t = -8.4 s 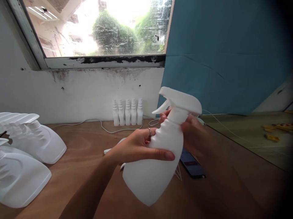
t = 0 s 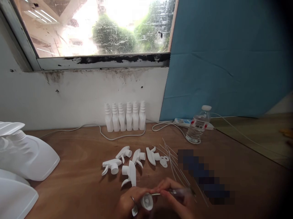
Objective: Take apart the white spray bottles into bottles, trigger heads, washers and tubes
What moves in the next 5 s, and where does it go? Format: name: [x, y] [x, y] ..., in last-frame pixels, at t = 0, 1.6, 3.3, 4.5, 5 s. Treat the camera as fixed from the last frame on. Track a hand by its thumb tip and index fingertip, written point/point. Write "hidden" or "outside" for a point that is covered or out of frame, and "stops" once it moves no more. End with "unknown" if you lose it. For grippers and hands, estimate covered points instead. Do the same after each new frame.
white trigger head: [144, 203] [138, 194] [139, 193] [145, 204] [147, 207]
clear-handled screwdriver: [173, 192] hidden hidden [172, 184] [169, 182]
left hand: [149, 211]/[152, 193] [139, 197]/[143, 184] [142, 200]/[144, 185] [150, 215]/[154, 200] [152, 218]/[155, 203]
right hand: [161, 191]/[158, 198] [152, 209]/[145, 202] unknown

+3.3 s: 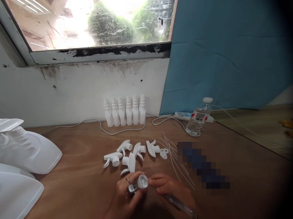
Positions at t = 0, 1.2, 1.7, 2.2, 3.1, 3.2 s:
white trigger head: [140, 183] [146, 193] [147, 195] [148, 200] [143, 189] [143, 192]
clear-handled screwdriver: hidden [172, 174] [169, 172] [172, 179] [187, 175] [190, 171]
white ring washer: hidden hidden hidden [153, 198] [159, 179] [162, 167]
left hand: [142, 189]/[144, 175] [150, 202]/[154, 188] [152, 205]/[155, 192] [156, 212]/[156, 198] [145, 196]/[149, 181] [145, 197]/[149, 181]

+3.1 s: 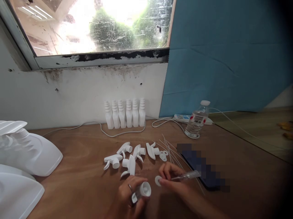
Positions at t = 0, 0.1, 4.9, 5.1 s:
white trigger head: [142, 191] [143, 194] [137, 186] [137, 186]
clear-handled screwdriver: [185, 176] [189, 172] [95, 156] [101, 152]
white ring washer: [158, 181] [161, 169] stops
bunch of white spray bottles: [17, 191] [17, 191] [44, 171] [68, 159]
white plastic bottle: hidden hidden [83, 162] [91, 154]
white trigger head: hidden hidden [66, 130] [83, 124]
left hand: [145, 198]/[148, 183] [145, 199]/[148, 183] [27, 192]/[43, 177] [54, 175]/[65, 163]
right hand: [160, 178]/[171, 181] [162, 168]/[173, 173] [88, 170]/[85, 156] [98, 167]/[89, 151]

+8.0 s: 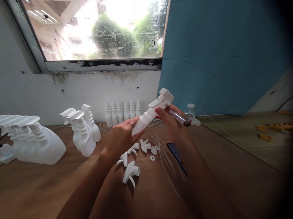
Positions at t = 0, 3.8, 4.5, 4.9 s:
clear-handled screwdriver: [178, 117] [247, 97] [157, 156] [171, 152]
white plastic bottle: [143, 122] hidden [104, 115] [104, 115]
white trigger head: [164, 98] [269, 80] [135, 160] [141, 179]
thin translucent dip tube: hidden [199, 128] [175, 200] [176, 185]
right hand: [156, 109]/[156, 105] [280, 74]/[241, 84] [142, 159]/[150, 167] [158, 142]/[155, 146]

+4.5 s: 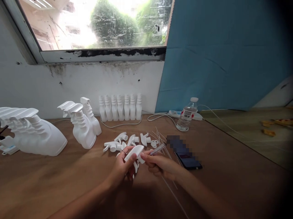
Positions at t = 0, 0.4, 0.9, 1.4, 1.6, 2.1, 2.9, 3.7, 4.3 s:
clear-handled screwdriver: [157, 150] [171, 146] [168, 163] [161, 154] [160, 166] [162, 186] [164, 182] [162, 198] [162, 197]
white trigger head: [135, 153] [140, 171] [133, 163] [132, 164] [133, 164] [134, 166] [134, 168] [134, 173] [134, 173]
thin translucent dip tube: [175, 196] [176, 180] [168, 163] stops
left hand: [134, 153]/[136, 151] [138, 167]/[141, 167] [131, 153]/[136, 160] [131, 152]/[138, 162] [131, 152]/[137, 165] [134, 154]/[136, 164] [136, 156]/[135, 165] [137, 161]/[135, 167] [138, 161]/[135, 168]
right hand: [142, 153]/[149, 160] [158, 136]/[155, 140] [157, 147]/[151, 145] [149, 144]/[150, 142] [151, 160]/[148, 157] [151, 174]/[146, 176] [153, 172]/[148, 177] [151, 194]/[147, 193] [153, 198]/[147, 196]

